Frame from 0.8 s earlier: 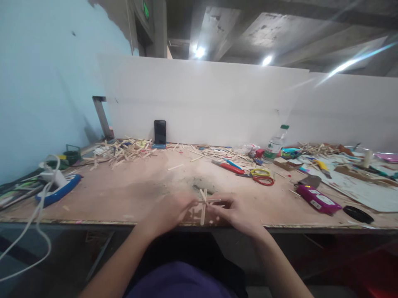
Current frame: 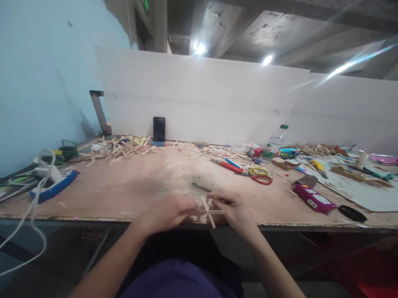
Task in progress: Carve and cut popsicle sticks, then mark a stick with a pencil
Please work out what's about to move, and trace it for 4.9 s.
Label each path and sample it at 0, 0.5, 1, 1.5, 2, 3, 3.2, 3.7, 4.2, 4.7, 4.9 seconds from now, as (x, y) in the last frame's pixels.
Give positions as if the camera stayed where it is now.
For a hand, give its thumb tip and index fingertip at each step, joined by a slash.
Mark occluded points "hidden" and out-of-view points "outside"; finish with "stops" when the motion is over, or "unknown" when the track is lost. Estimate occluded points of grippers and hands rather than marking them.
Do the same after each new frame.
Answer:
crossed popsicle stick assembly: (208, 211) (206, 210) (203, 206) (206, 198) (204, 199) (203, 206) (204, 206) (206, 204) (203, 197) stops
left hand: (199, 221)/(197, 216) (200, 216)/(200, 210) (200, 210)/(198, 204) (199, 210)/(191, 206) (196, 214)/(193, 208) (195, 203)/(188, 205) (194, 202)/(188, 205) (197, 203)/(193, 204) (198, 206)/(192, 206) stops
right hand: (205, 199)/(204, 196) (200, 206)/(198, 204) (201, 206)/(197, 204) (207, 200)/(203, 196) (205, 204)/(202, 200) (200, 207)/(201, 216) (202, 205)/(203, 218) (201, 203)/(203, 217) (202, 198)/(197, 210) (196, 200)/(199, 213) (195, 203)/(200, 216)

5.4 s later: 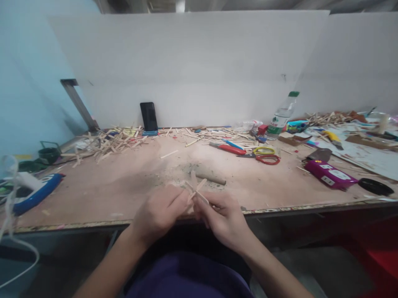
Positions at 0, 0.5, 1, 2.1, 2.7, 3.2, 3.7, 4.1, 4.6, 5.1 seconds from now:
left hand: (191, 203)/(188, 199) (192, 196)/(195, 193) (194, 204)/(189, 205) (195, 205)/(190, 201) (194, 204)/(190, 198) (193, 205)/(188, 200) (192, 204)/(187, 201) (189, 196)/(184, 195) (188, 190)/(187, 194) (189, 196)/(187, 197)
right hand: (184, 205)/(191, 212) (187, 198)/(190, 197) (183, 206)/(188, 204) (186, 195)/(194, 206) (189, 193)/(195, 201) (188, 194)/(192, 198) (186, 191)/(188, 190) (192, 184)/(194, 189) (187, 192)/(187, 194) (188, 195)/(188, 201)

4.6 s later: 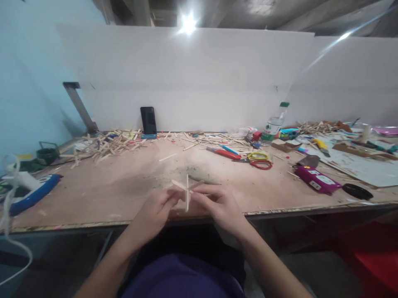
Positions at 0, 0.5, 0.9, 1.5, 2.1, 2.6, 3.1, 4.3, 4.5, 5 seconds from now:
crossed popsicle stick assembly: (187, 191) (187, 196) (190, 191) (188, 187) (190, 188) (188, 188) (190, 189) (187, 200) (187, 199) (184, 196)
left hand: (186, 192)/(185, 196) (186, 198)/(185, 199) (191, 197)/(187, 201) (191, 196)/(186, 202) (192, 199)/(185, 207) (183, 193)/(179, 198) (190, 199)/(184, 208) (184, 194)/(179, 199) (183, 195)/(178, 199) (181, 193)/(176, 197)
right hand: (186, 193)/(185, 196) (186, 197)/(186, 202) (187, 193)/(186, 194) (183, 201)/(185, 197) (184, 203)/(186, 196) (185, 197)/(188, 197) (185, 199)/(188, 199) (187, 190)/(190, 192) (188, 192)/(191, 194) (188, 193)/(191, 197)

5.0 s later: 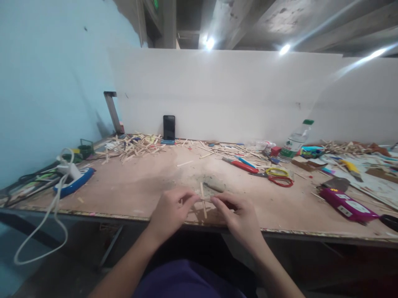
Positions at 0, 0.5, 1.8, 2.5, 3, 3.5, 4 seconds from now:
crossed popsicle stick assembly: (203, 199) (199, 191) (199, 193) (200, 193) (200, 194) (200, 194) (207, 214)
left hand: (201, 196)/(195, 200) (191, 188)/(188, 189) (190, 185)/(189, 188) (190, 186)/(188, 189) (191, 188)/(189, 190) (191, 189)/(188, 188) (202, 203)/(198, 204)
right hand: (208, 198)/(210, 202) (212, 195)/(212, 190) (208, 197)/(208, 195) (208, 196)/(208, 198) (208, 195)/(208, 201) (207, 196)/(207, 195) (209, 191)/(206, 191)

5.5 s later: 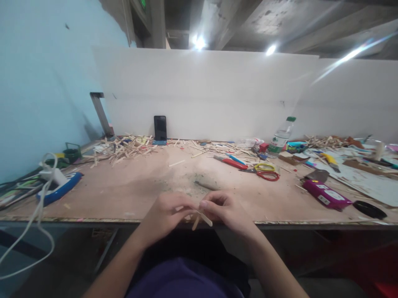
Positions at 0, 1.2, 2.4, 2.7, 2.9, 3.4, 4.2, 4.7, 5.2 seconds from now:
crossed popsicle stick assembly: (199, 216) (121, 142) hidden hidden hidden hidden hidden hidden hidden
red utility knife: (233, 163) (233, 163) (233, 163) (233, 163) (233, 163) (228, 159) (232, 150) (242, 151) (231, 147)
striped popsicle stick: hidden hidden hidden hidden hidden hidden (199, 146) (182, 143) (174, 160)
left hand: (197, 209)/(194, 210) (128, 140)/(123, 138) (116, 146)/(112, 141) (147, 146)/(142, 141) (171, 162)/(168, 156) (184, 187)/(182, 181) (206, 158)/(203, 152) (184, 148)/(181, 144) (183, 159)/(185, 167)
right hand: (195, 201)/(197, 208) (202, 193)/(203, 201) (201, 194)/(202, 205) (205, 195)/(207, 199) (222, 179)/(224, 178) (221, 159)/(223, 155) (222, 151)/(225, 148) (227, 149)/(231, 149) (222, 142)/(226, 150)

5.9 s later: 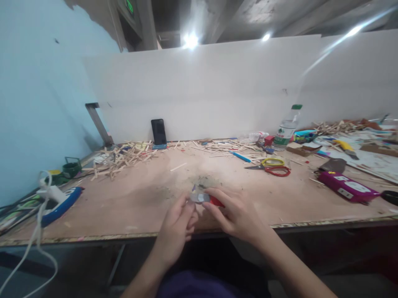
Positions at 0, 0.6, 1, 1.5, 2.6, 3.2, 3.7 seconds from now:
red utility knife: (211, 199) (211, 198) (211, 195) (227, 184) (215, 197) stops
right hand: (201, 203)/(202, 196) (202, 198)/(203, 190) (200, 198)/(202, 191) (212, 183)/(213, 180) (204, 194)/(207, 192) (204, 198)/(207, 195) (202, 199)/(206, 197)

